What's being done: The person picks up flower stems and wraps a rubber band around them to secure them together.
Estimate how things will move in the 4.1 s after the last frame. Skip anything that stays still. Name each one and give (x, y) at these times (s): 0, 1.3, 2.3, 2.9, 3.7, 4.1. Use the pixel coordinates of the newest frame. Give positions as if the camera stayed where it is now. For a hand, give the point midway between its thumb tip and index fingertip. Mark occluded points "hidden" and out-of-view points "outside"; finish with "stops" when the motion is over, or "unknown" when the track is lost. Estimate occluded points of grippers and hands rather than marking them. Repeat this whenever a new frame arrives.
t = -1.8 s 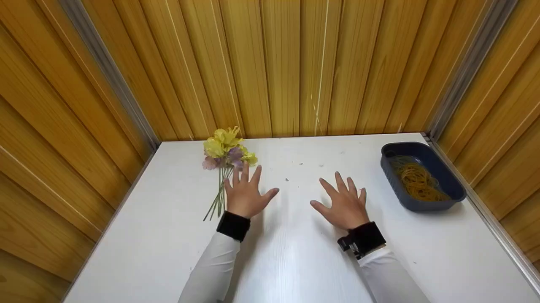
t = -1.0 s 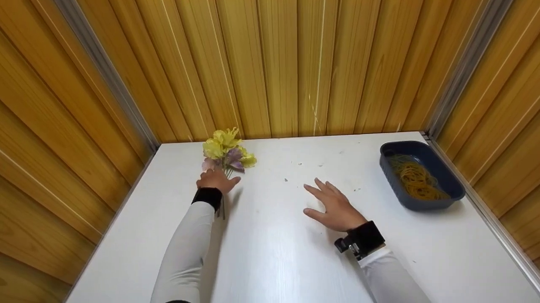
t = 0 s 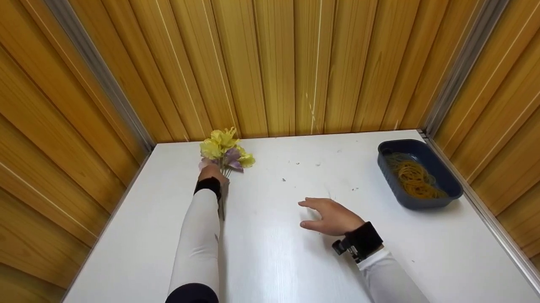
bunch of yellow and purple flowers: (224, 160) (223, 134) (240, 134) (237, 139) (233, 150) (220, 158)
left hand: (229, 181) (234, 159) (276, 153) (269, 152) (264, 162) (254, 170)
right hand: (305, 218) (303, 211) (293, 192) (297, 199) (296, 205) (310, 203)

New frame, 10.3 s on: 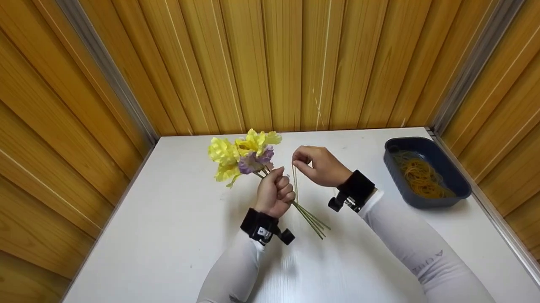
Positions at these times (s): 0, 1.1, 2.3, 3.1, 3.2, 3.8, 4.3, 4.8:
bunch of yellow and purple flowers: (252, 163) (200, 179) (193, 181) (224, 157) (222, 164) (203, 179) (216, 155) (190, 183)
thin yellow rubber band: (295, 183) (270, 190) (270, 186) (296, 182) (294, 182) (273, 188) (298, 185) (277, 186)
left hand: (283, 179) (234, 168) (225, 170) (257, 171) (255, 171) (238, 172) (253, 172) (229, 172)
right hand: (299, 166) (294, 211) (291, 207) (318, 169) (311, 176) (295, 205) (322, 174) (292, 205)

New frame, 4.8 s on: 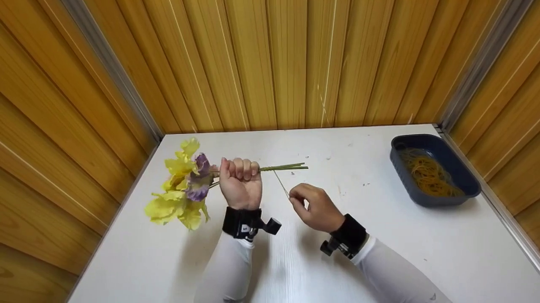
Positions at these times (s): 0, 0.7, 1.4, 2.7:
bunch of yellow and purple flowers: (194, 181) (216, 159) (197, 178) (209, 165)
thin yellow rubber band: (282, 184) (302, 188) (292, 189) (298, 195)
left hand: (234, 170) (257, 171) (235, 171) (250, 169)
right hand: (296, 203) (323, 186) (309, 200) (311, 197)

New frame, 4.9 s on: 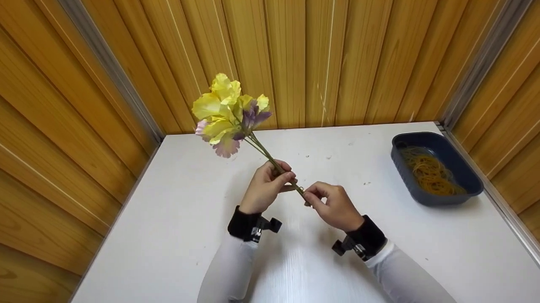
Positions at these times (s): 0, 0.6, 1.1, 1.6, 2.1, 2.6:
bunch of yellow and purple flowers: (242, 128) (245, 129) (244, 129) (245, 130) (241, 131) (234, 147)
thin yellow rubber band: (300, 190) (298, 191) (297, 191) (297, 192) (280, 190) (231, 207)
left hand: (297, 176) (297, 178) (295, 176) (293, 175) (280, 175) (239, 192)
right hand: (309, 200) (310, 202) (309, 203) (310, 204) (317, 191) (345, 172)

